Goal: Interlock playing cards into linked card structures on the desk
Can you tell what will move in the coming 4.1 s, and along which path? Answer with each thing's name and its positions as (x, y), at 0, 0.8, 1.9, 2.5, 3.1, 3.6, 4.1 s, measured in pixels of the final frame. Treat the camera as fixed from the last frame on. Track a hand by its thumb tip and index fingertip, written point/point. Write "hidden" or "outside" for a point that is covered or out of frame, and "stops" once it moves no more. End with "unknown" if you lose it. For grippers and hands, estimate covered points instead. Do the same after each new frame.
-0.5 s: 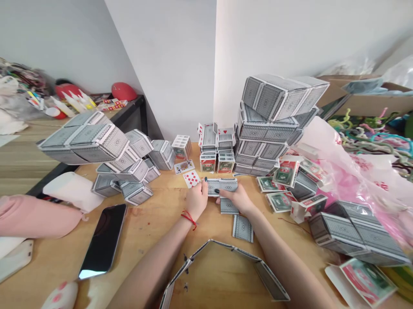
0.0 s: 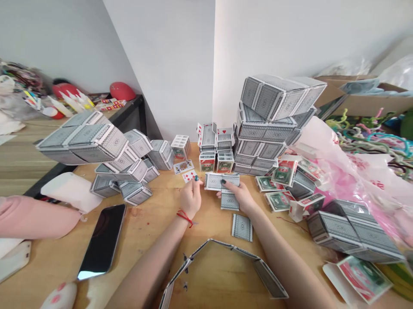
T-shaped interlocked card piece: (227, 188) (229, 186) (229, 186) (227, 184) (225, 186) (217, 189) (210, 185)
red diamonds playing card: (190, 177) (192, 178) (200, 181) (205, 179) (211, 190) (219, 173) (232, 177)
left hand: (196, 181)/(201, 187) (201, 187)/(200, 180) (206, 185)/(199, 176) (203, 186)/(207, 181) (200, 183)/(203, 190) (203, 183)/(197, 179) (195, 179)/(192, 175)
right hand: (224, 183)/(221, 184) (228, 179)/(224, 181) (228, 179)/(224, 181) (229, 179)/(221, 178) (225, 182)/(221, 182) (222, 185)/(218, 183) (234, 181)/(240, 171)

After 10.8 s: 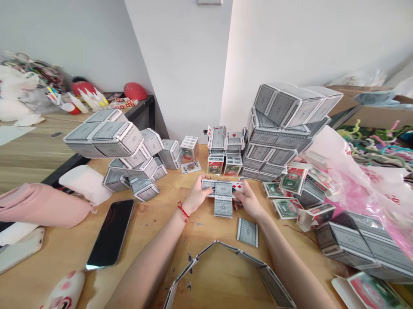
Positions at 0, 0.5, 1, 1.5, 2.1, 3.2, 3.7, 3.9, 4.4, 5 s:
T-shaped interlocked card piece: (221, 194) (220, 193) (216, 191) (213, 190) (215, 192) (222, 194) (221, 195) (222, 195) (218, 184) (224, 185)
left hand: (214, 190)/(210, 180) (213, 189)/(209, 179) (209, 188)/(205, 178) (208, 187)/(203, 177) (209, 188)/(205, 179) (219, 190)/(210, 181) (218, 190)/(210, 181) (220, 191)/(213, 181) (212, 186)/(209, 184) (207, 196)/(215, 177)
right hand: (233, 191)/(234, 185) (234, 189)/(237, 187) (235, 189)/(238, 186) (237, 188)/(240, 186) (232, 189)/(236, 186) (233, 190)/(235, 187) (232, 191)/(235, 187) (233, 191)/(235, 187) (248, 181)/(240, 185) (239, 187)/(237, 185)

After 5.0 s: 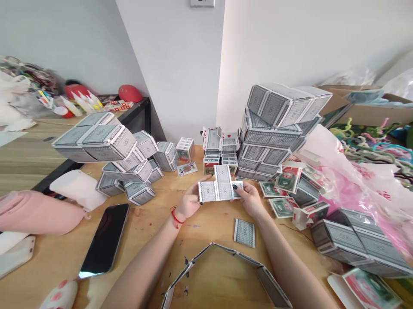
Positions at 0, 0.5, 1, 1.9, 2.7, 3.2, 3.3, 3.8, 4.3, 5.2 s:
T-shaped interlocked card piece: (219, 186) (218, 186) (217, 188) (215, 188) (209, 186) (207, 185) (207, 184) (206, 184) (208, 185) (214, 187)
red diamonds playing card: (237, 189) (236, 190) (235, 191) (233, 192) (232, 191) (234, 187) (233, 185) (232, 186) (229, 191) (231, 192)
left hand: (203, 198)/(211, 178) (203, 193)/(211, 186) (214, 195)/(213, 186) (212, 193)/(210, 186) (206, 191)/(204, 184) (204, 190)/(202, 183) (204, 190)/(201, 183) (204, 190)/(201, 183) (205, 191)/(203, 183) (211, 192)/(207, 187)
right hand: (235, 188)/(234, 186) (234, 188)/(234, 189) (232, 188)/(234, 191) (230, 190)/(234, 195) (235, 188)/(238, 193) (238, 185)/(239, 188) (239, 184)/(239, 188) (237, 185)/(237, 189) (232, 189)/(234, 191) (228, 188)/(231, 195)

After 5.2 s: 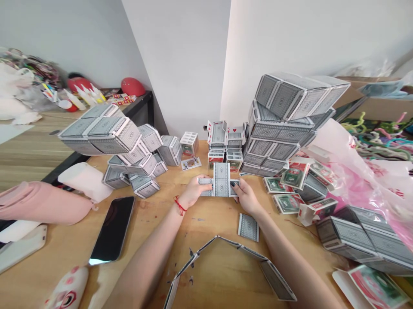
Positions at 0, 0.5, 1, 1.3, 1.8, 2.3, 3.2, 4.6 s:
left hand: (215, 187)/(211, 181) (214, 187)/(212, 182) (219, 186)/(215, 179) (221, 189)/(212, 182) (220, 187)/(215, 184) (219, 187)/(215, 182) (219, 187)/(216, 183) (217, 186)/(219, 174)

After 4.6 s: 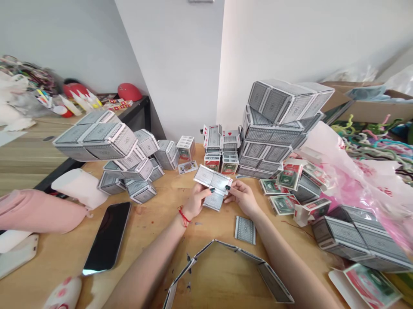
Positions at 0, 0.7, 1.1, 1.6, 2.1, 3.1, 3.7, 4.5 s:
T-shaped interlocked card piece: (214, 185) (209, 193) (209, 192) (210, 192) (209, 192) (210, 193) stops
left hand: (214, 190)/(216, 177) (214, 192)/(225, 202) (215, 192)/(221, 200) (216, 191)/(223, 197) (215, 191)/(224, 195) (215, 187)/(225, 194) (211, 185)/(215, 179) (215, 188)/(216, 181)
right hand: (229, 188)/(230, 189) (224, 190)/(225, 198) (224, 191)/(227, 199) (225, 190)/(227, 198) (226, 189)/(227, 197) (224, 189)/(226, 196) (224, 189)/(225, 194) unknown

